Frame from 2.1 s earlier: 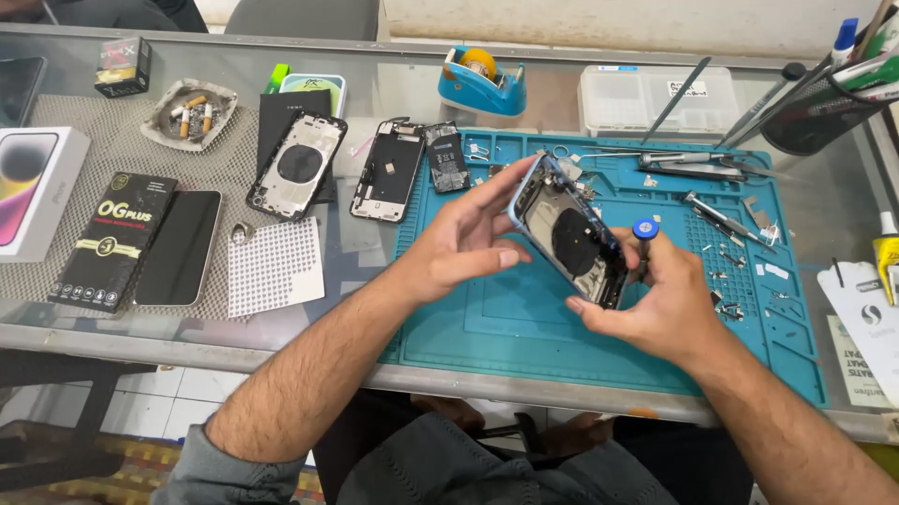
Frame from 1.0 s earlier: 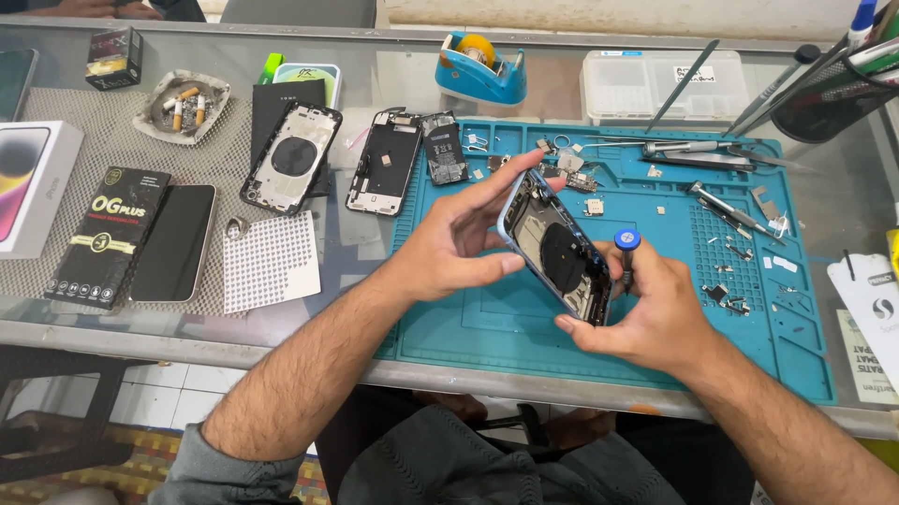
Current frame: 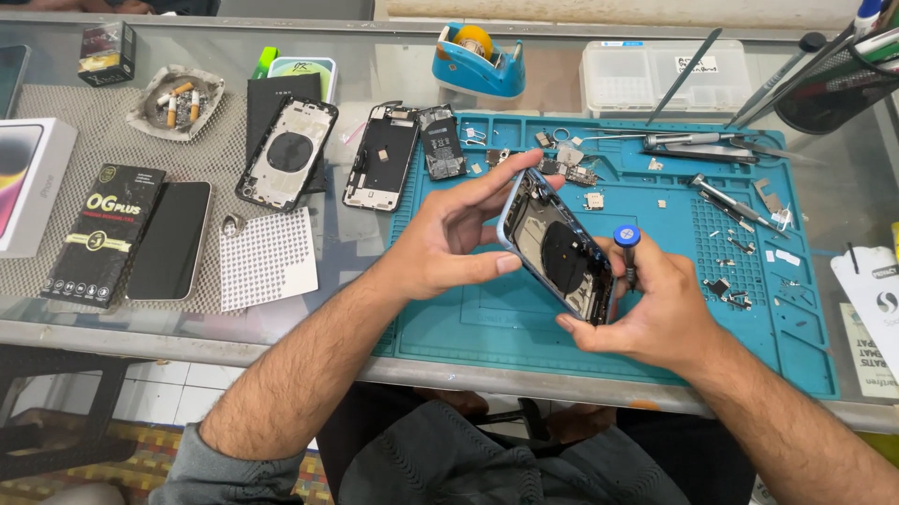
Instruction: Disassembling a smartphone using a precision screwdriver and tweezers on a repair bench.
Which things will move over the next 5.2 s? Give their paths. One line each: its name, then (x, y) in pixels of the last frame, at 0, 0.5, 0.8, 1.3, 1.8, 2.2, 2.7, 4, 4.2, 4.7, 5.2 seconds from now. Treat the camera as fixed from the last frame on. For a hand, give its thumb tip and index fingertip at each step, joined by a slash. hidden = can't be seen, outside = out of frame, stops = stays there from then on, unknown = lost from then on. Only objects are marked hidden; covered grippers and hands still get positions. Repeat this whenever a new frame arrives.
blue-capped precision screwdriver: (628, 255) (630, 253) (630, 256) (620, 261) (802, 196) (786, 239) (759, 250) (704, 264) stops
left hand: (521, 269)/(540, 155) (532, 273)/(540, 147) (531, 278)/(542, 150) (529, 246)/(538, 161) (530, 242)/(553, 208) (539, 248)/(561, 222) (532, 252)/(563, 230) (525, 258)/(565, 233) (515, 266)/(565, 238) (527, 258)/(568, 236) (522, 229)/(565, 234)
right hand: (564, 319)/(620, 279) (562, 323)/(619, 272) (559, 323)/(609, 260) (578, 290)/(630, 245) (785, 223)/(757, 204) (752, 248)/(754, 229) (726, 267)/(831, 207) (679, 284)/(741, 228) (679, 282)/(742, 227) (677, 285)/(740, 231) (678, 287)/(750, 227)

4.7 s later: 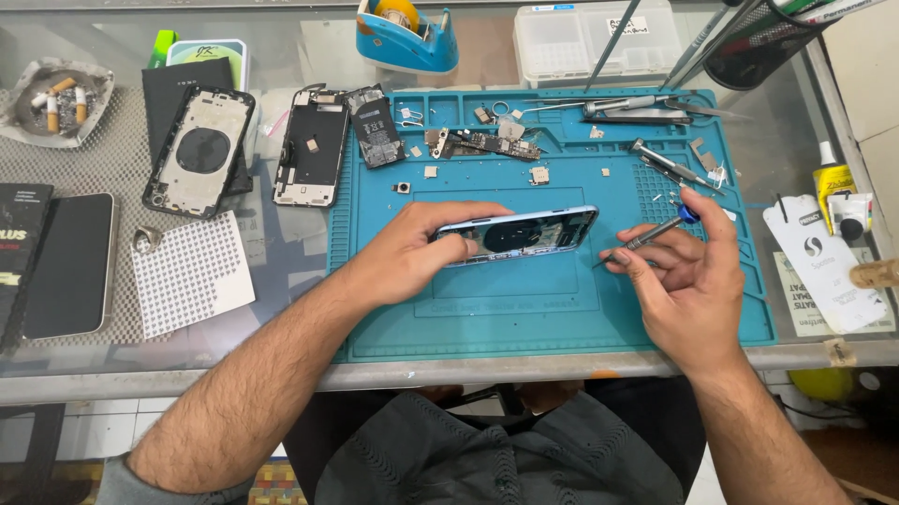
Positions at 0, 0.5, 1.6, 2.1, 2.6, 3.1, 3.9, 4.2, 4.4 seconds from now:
blue-capped precision screwdriver: (650, 234) (645, 236) (499, 237) (496, 238) (487, 241) (483, 240) (483, 249) (483, 243) (497, 240)
left hand: (472, 246)/(513, 218) (464, 215)/(511, 215) stops
right hand: (625, 256)/(680, 197) (626, 259)/(688, 192) (490, 251)/(508, 211) (488, 253)/(502, 214) (477, 257)/(489, 219) (481, 248)/(483, 218) (482, 256)/(481, 234) (489, 250)/(481, 223) (487, 249)/(503, 217)

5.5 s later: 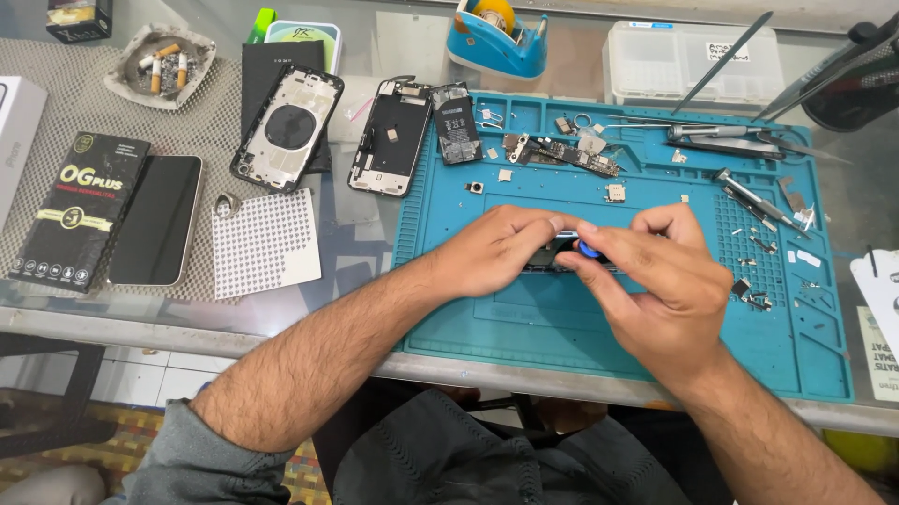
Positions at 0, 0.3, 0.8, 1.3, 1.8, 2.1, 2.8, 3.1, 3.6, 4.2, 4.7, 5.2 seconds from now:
light blue phone housing: (601, 252) (602, 253) (600, 252) (602, 252) (601, 251) (602, 253) (586, 247) (577, 259) (587, 204) (592, 217) (570, 240) (554, 244)
blue-capped precision screwdriver: (580, 248) (575, 245) (577, 240) (578, 239) (581, 237) (576, 239) (701, 216) (662, 239) (696, 216) (702, 238) (682, 235) (648, 245)
left hand: (550, 220)/(598, 231) (551, 221)/(595, 230) (556, 218)/(575, 258) (554, 220)/(586, 253) (555, 218)/(587, 253) (551, 221)/(567, 260) (552, 208)/(579, 225) (553, 207)/(575, 239) (534, 206)/(553, 169) (539, 200)/(551, 142) (546, 192)/(563, 161) (550, 183)/(574, 172)
right hand: (566, 255)/(582, 230) (571, 254)/(579, 226) (576, 247)/(583, 215) (566, 244)/(582, 211) (565, 244)/(586, 212) (569, 245)/(578, 215) (661, 216)/(651, 168) (605, 253)/(606, 230) (644, 203)/(634, 223) (650, 214)/(650, 235) (623, 225)/(617, 225) (600, 237)/(601, 231)

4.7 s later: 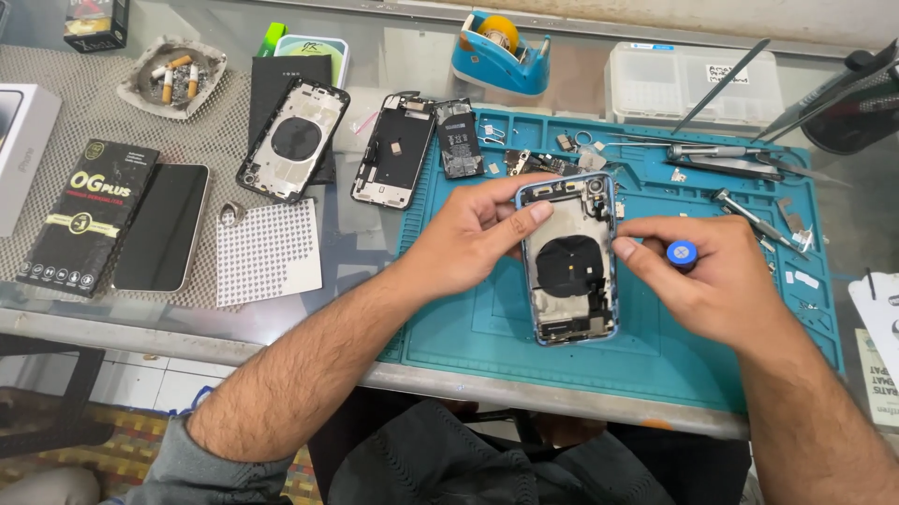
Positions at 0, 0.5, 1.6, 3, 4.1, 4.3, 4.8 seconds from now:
light blue phone housing: (569, 260) (553, 263) (539, 263) (553, 269) stops
blue-capped precision screwdriver: (680, 257) (648, 265) (643, 243) (662, 246) stops
left hand: (545, 213)/(563, 181) (549, 204)/(573, 193) (554, 239)/(557, 195) (576, 251)/(567, 228) stops
right hand: (622, 245)/(616, 245) (599, 257)/(600, 250) (599, 248)/(592, 226) (599, 238)/(604, 236) (602, 245)/(607, 227) stops

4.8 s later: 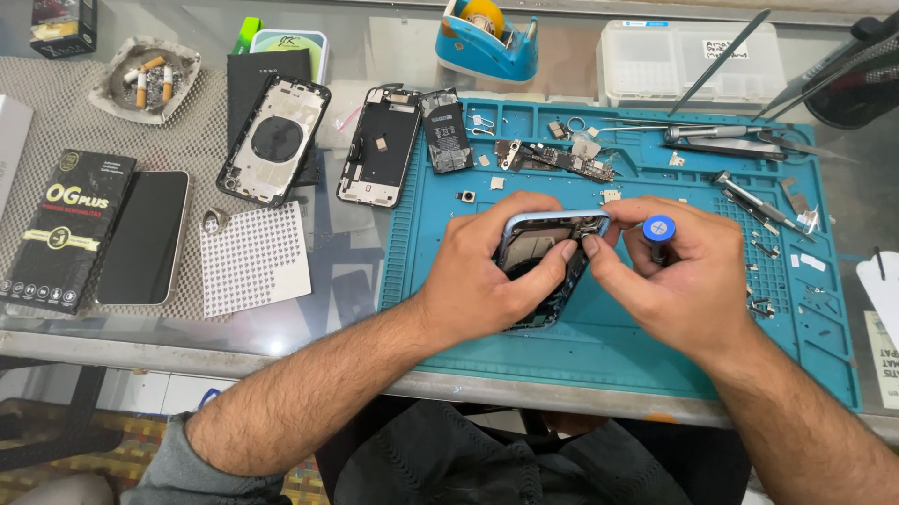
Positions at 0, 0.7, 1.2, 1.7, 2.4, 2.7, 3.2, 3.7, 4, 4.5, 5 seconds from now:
light blue phone housing: (546, 268) (533, 260) (531, 259) (531, 258) (534, 262) (535, 262) (547, 263) (556, 266) (554, 267) (550, 268) (541, 266)
blue-capped precision screwdriver: (660, 240) (711, 138) (683, 146) stops
black tweezers: (722, 151) hidden hidden (756, 150) (697, 280) (677, 278) (765, 236) (673, 195) (658, 193) (680, 186) (727, 207)
left hand: (571, 250)/(563, 222) (555, 230)/(542, 200) (552, 228)/(539, 197) (555, 227)/(539, 196) (554, 239)/(545, 205) (557, 235)/(546, 209) (512, 242)/(554, 194) (553, 232)/(573, 199) (545, 226)/(566, 199) (546, 224)/(559, 205) (555, 229)/(539, 218)
right hand: (591, 239)/(603, 221) (703, 150)/(689, 125) (732, 139)/(716, 120) (729, 155)/(727, 146) (690, 297)/(686, 272) (655, 291)/(638, 285) (698, 229)/(657, 225) (602, 221)/(622, 181) (582, 221)/(611, 181) (613, 222)/(639, 166) (672, 200)/(697, 172)

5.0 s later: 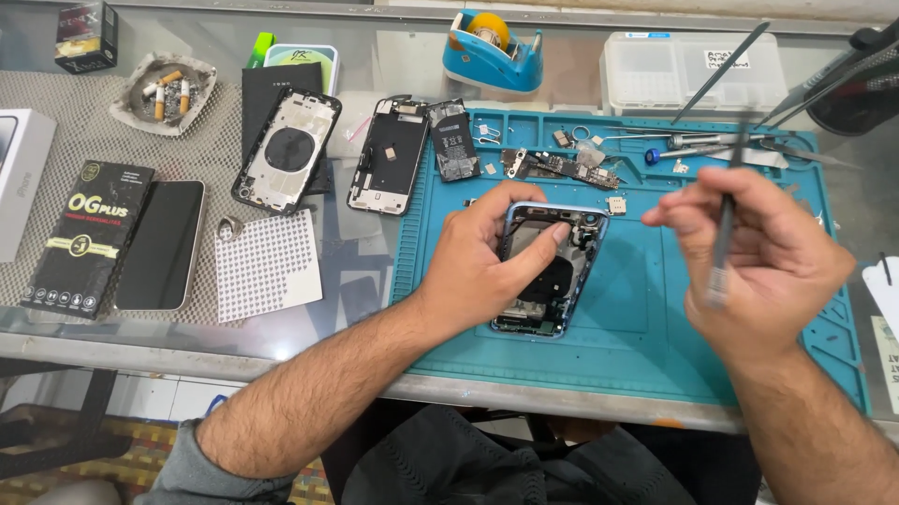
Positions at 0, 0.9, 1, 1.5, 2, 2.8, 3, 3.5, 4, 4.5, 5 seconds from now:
light blue phone housing: (546, 269) (538, 271) (537, 274) (530, 281) stops
black tweezers: (728, 210) (687, 278) (678, 277) (635, 291) (639, 293) (643, 289) (644, 288) (640, 290) (641, 302) stops
left hand: (561, 233)/(544, 222) (551, 246)/(545, 210) (549, 245)/(531, 220) (533, 246)/(550, 193) (534, 254)/(560, 202) (536, 257)/(563, 204) (539, 255)/(564, 203) (536, 259)/(566, 204) (553, 249)/(567, 208) (545, 248)/(567, 214) (546, 249)/(567, 215)
right hand: (674, 204)/(699, 177) (639, 243)/(645, 219) (623, 242)/(632, 227) (581, 260)/(588, 240) (581, 262)/(582, 248) (594, 254)/(594, 242) (595, 253)/(598, 243) (592, 253)/(595, 240) (586, 265)/(590, 253) stops

